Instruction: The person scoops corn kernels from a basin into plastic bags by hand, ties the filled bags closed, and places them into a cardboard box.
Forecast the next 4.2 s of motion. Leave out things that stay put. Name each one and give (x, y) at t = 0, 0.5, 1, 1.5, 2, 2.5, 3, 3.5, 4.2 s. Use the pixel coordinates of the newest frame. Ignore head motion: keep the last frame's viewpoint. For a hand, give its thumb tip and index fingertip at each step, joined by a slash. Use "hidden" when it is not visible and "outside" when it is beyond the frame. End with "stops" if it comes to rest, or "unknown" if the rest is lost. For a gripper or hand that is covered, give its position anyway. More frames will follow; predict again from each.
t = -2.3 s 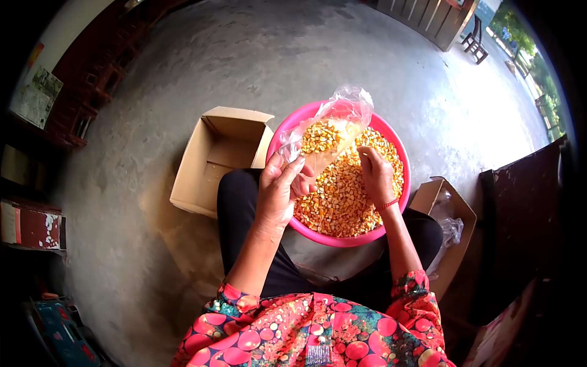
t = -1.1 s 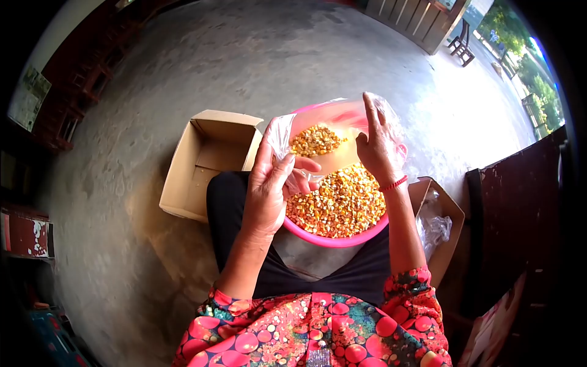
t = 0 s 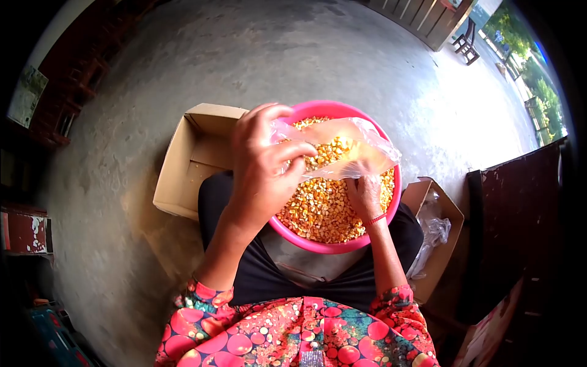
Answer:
clear plastic bag with corn kernels: (338, 149) (321, 143) (344, 149) (324, 144) (325, 138) (324, 135) (331, 135) (330, 135) (324, 134)
left hand: (298, 156)/(304, 153) (286, 144)/(288, 135) (318, 130)/(330, 115) (303, 130)/(313, 100) (301, 134)/(304, 111) (300, 129)/(301, 128) (298, 119)/(304, 117) (299, 121)/(307, 119) (293, 116)/(304, 117)
right hand: (350, 174)/(351, 163) (367, 154)/(364, 152) (442, 124)/(435, 134) (343, 102)/(339, 110) (357, 101)/(356, 108) (339, 105)/(331, 110) (323, 186)/(320, 178) (334, 175)/(337, 174) (354, 102)/(347, 108)

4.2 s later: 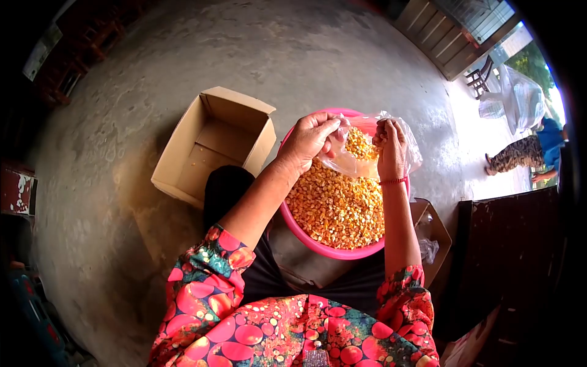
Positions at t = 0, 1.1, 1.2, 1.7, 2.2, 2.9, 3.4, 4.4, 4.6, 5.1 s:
left hand: (338, 121)/(347, 124) (338, 119)/(346, 121) (338, 119)/(346, 121) (337, 119)/(345, 121) (336, 117)/(344, 120) (328, 110)/(332, 107) (314, 89)/(322, 77) (342, 117)/(345, 125) (351, 122)/(355, 132) (346, 119)/(351, 126)
right hand: (389, 120)/(382, 124) (337, 192)/(342, 189) (342, 192)/(348, 191) (375, 168)/(372, 182) (377, 115)/(371, 123) (409, 151)/(421, 135) (436, 132)/(431, 109) (392, 180)/(395, 172) (366, 187)/(370, 179) (372, 175)/(371, 177)

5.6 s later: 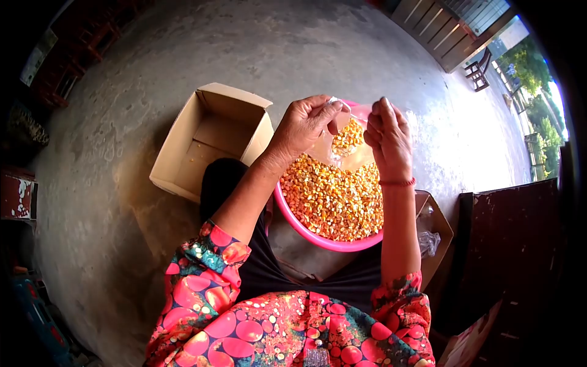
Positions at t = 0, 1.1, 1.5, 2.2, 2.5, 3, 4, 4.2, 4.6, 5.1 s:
clear plastic bag with corn kernels: (349, 138) (344, 129) (348, 130) (347, 128) (363, 130) (355, 131) (353, 131) (360, 129) (354, 123) (354, 130)
left hand: (340, 105)/(347, 113) (316, 105)/(323, 95) (304, 103)/(310, 102) (293, 94)/(297, 76) (306, 110)/(295, 120) (299, 105)/(299, 105) (342, 102)/(344, 92) (350, 108)/(358, 92) (322, 94)/(336, 77) (308, 99)/(306, 92)
right hand: (384, 103)/(377, 117) (369, 135)/(361, 135) (401, 132)/(410, 120) (408, 157)/(409, 154) (410, 151)/(402, 139) (399, 155)/(393, 152) (383, 139)/(379, 129) (388, 133)/(387, 131) (387, 137)/(385, 99) (390, 148)/(389, 149)

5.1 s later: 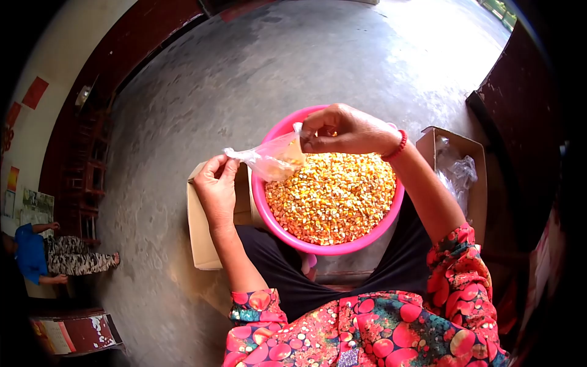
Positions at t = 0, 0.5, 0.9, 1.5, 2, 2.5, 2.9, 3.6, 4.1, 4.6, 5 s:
clear plastic bag with corn kernels: (277, 157) (280, 158) (294, 168) (306, 164) (216, 163) (214, 203) (228, 198) (241, 173) hidden hidden hidden
shallow cardboard box of plastic bags: (456, 180) (456, 180) (456, 180) (456, 180) (456, 180) (456, 180) (456, 180) (456, 180) (456, 180) (462, 199) (456, 210)
left hand: (234, 158)/(230, 154) (280, 157)/(243, 119) (296, 138)/(298, 127) (314, 156)/(317, 152) (199, 156)/(204, 148) (204, 197)/(205, 195) (222, 197)/(220, 199) (236, 177)/(235, 173) (246, 165)/(248, 159) (260, 187)/(250, 171) (262, 188)/(259, 176)
right hand: (307, 153)/(312, 150) (279, 144)/(287, 141) (267, 133)/(275, 129) (327, 86)/(330, 90) (330, 118)/(330, 128) (405, 165)/(404, 167) (409, 185)/(409, 183) (406, 184)/(405, 180) (436, 186)/(438, 181) (422, 246)/(426, 239) (413, 267)/(417, 259)

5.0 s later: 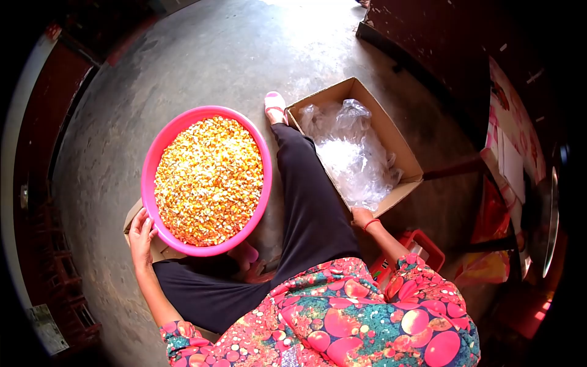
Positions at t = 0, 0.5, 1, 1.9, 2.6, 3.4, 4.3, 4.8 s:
clear empty plastic bag: hidden hidden (365, 144) (382, 138) (263, 122) (183, 206) (188, 224) (179, 222)
left hand: (147, 218)/(145, 208) (144, 214)/(143, 206) (140, 208)/(139, 200) (143, 205)/(144, 198) (285, 161)/(252, 118) (143, 220)/(161, 219) (160, 225)/(156, 210) (165, 239)/(161, 223)
right hand: (350, 221)/(352, 211) (341, 174)/(338, 166) (374, 146)/(373, 140) (392, 116)/(391, 121) (286, 125)/(288, 120) (191, 161)/(179, 163) (223, 168)/(187, 156) (201, 163)/(184, 153)

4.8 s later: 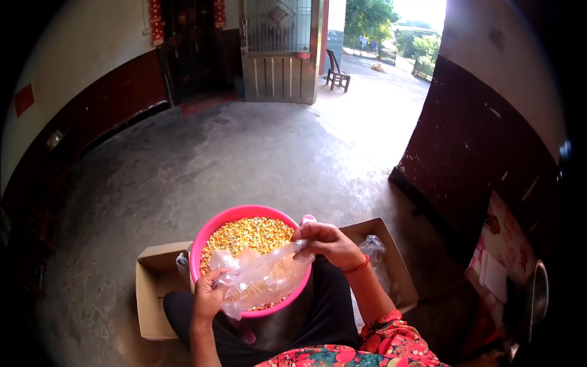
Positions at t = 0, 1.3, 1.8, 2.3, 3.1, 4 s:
clear empty plastic bag: (261, 277) (250, 253) (236, 251) (226, 232) stops
left hand: (230, 286)/(234, 273) (215, 249)/(230, 265) (199, 234)/(207, 239) (209, 248)/(212, 236) (215, 245)/(195, 222) (210, 236)/(189, 216)
right hand: (304, 248)/(296, 238) (278, 217)/(273, 211) (255, 273)/(252, 261) (237, 234)/(236, 209) (230, 256)/(223, 249) (256, 247)/(257, 238)

